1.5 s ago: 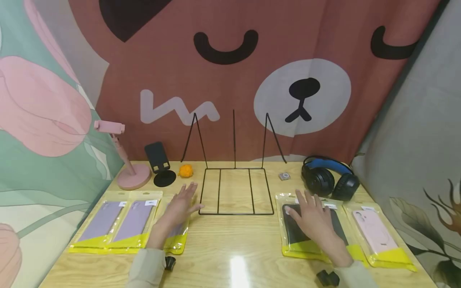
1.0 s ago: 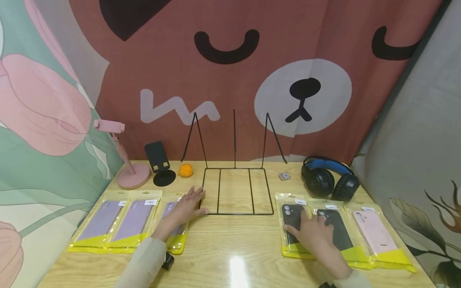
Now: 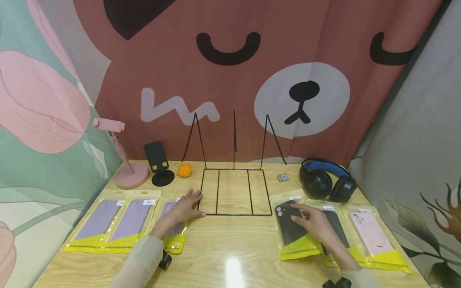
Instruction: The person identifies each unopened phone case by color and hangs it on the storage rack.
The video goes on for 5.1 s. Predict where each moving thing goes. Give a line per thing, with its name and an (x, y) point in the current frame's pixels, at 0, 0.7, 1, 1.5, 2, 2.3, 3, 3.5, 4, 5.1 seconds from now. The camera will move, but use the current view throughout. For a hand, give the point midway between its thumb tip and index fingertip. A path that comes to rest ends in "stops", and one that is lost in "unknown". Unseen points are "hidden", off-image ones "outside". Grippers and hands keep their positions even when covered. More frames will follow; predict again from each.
black phone case in yellow packet: (292, 224) (242, 189) (239, 185) (236, 169) (236, 139) stops
black phone case in yellow packet: (333, 230) (333, 230) (333, 230) (333, 230) (333, 230) (333, 230) (331, 232) (331, 233) (329, 231) (285, 227)
right hand: (293, 212) (252, 186) (249, 182) (244, 167) (247, 147) (276, 181) (326, 223) (326, 222) (327, 217) (292, 205)

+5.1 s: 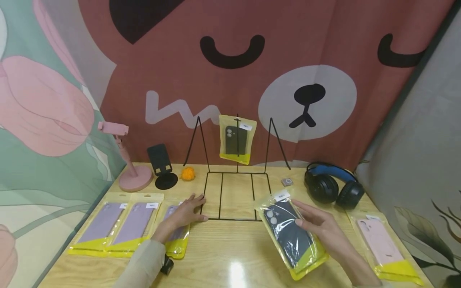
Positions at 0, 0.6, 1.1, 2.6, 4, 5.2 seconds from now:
black phone case in yellow packet: (290, 234) (252, 197) (242, 189) (238, 163) (238, 153) (238, 153)
right hand: (296, 211) (262, 192) (250, 182) (245, 158) (378, 235) (375, 229)

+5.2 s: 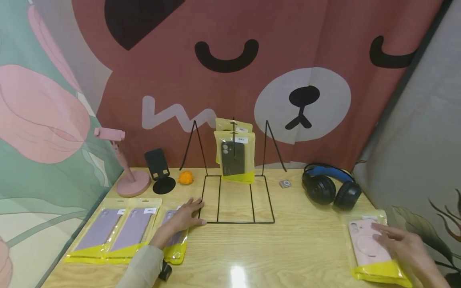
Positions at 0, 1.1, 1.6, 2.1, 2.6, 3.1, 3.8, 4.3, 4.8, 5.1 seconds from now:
pink phone case in yellow packet: (371, 244) (291, 208) (282, 184) (269, 156) stops
right hand: (374, 228) (304, 204) (293, 179) (282, 156) (294, 179) (270, 213) stops

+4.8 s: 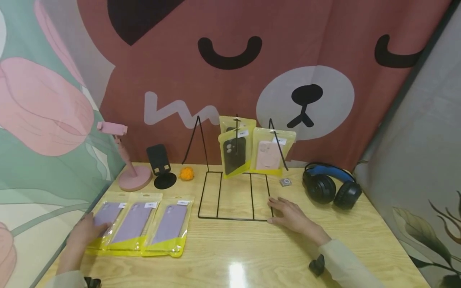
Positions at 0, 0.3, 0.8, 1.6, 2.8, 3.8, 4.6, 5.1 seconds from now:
purple phone case in yellow packet: (102, 222) (101, 222) (95, 212) (161, 198) (194, 156) (196, 149) stops
purple phone case in yellow packet: (134, 223) (134, 223) (134, 223) (134, 223) (134, 223) (134, 223) (127, 218) (135, 195)
left hand: (100, 220) (99, 218) (86, 204) (147, 196) (186, 153) (139, 217) (127, 207) (125, 188)

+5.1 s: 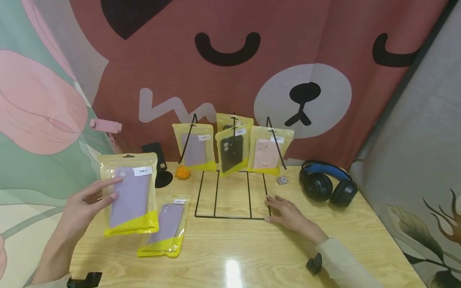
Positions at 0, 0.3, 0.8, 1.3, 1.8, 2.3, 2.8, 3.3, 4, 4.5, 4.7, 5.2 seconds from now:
purple phone case in yellow packet: (130, 195) (155, 199) (175, 201) (183, 181) (192, 161) (195, 158) stops
purple phone case in yellow packet: (167, 224) (167, 224) (167, 224) (167, 224) (167, 224) (167, 224) (166, 224) (161, 225) (156, 230) (150, 220) (150, 211) (170, 211)
left hand: (120, 188) (144, 195) (167, 190) (177, 174) (181, 155) (163, 186) (171, 216) (165, 214) (157, 211) (147, 208) (143, 204) (161, 200)

